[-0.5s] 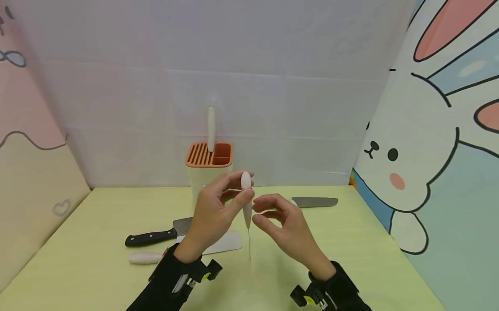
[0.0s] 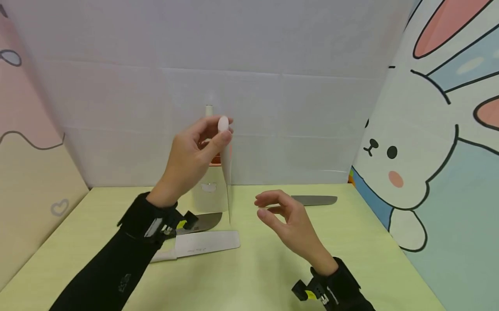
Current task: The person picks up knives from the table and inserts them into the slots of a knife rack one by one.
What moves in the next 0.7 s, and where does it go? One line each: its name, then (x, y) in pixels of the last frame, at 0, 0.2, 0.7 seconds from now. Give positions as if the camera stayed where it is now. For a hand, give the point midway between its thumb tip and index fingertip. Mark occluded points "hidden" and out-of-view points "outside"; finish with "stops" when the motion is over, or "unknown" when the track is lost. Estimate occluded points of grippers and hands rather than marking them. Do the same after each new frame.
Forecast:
small pinkish-white knife: (227, 168) (220, 147) (200, 105)
left hand: (230, 129) (222, 99) (200, 55)

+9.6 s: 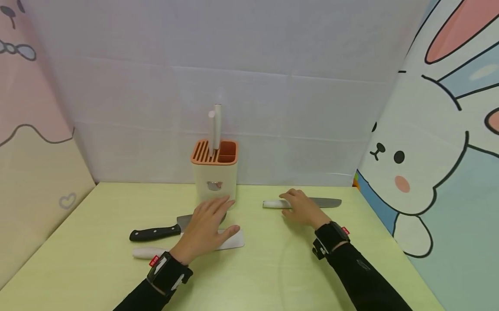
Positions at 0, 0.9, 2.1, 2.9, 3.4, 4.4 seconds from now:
white-handled knife with gray blade: (290, 204) (299, 203) (289, 203) (281, 192) (271, 192) (258, 197)
right hand: (281, 204) (282, 205) (276, 202) (269, 189) (264, 187) (257, 185)

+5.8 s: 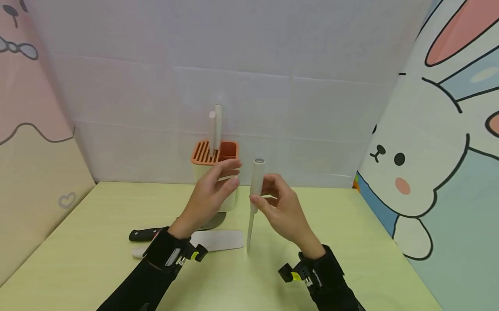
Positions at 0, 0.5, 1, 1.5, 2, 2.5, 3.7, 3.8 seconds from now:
white-handled knife with gray blade: (254, 206) (254, 206) (254, 206) (255, 207) (254, 206) (251, 203) (222, 168) (217, 162)
left hand: (238, 171) (256, 165) (264, 169) (263, 169) (263, 167) (260, 164) (225, 120) (218, 111)
right hand: (253, 190) (253, 190) (252, 191) (253, 190) (253, 189) (253, 189) (261, 212) (264, 213)

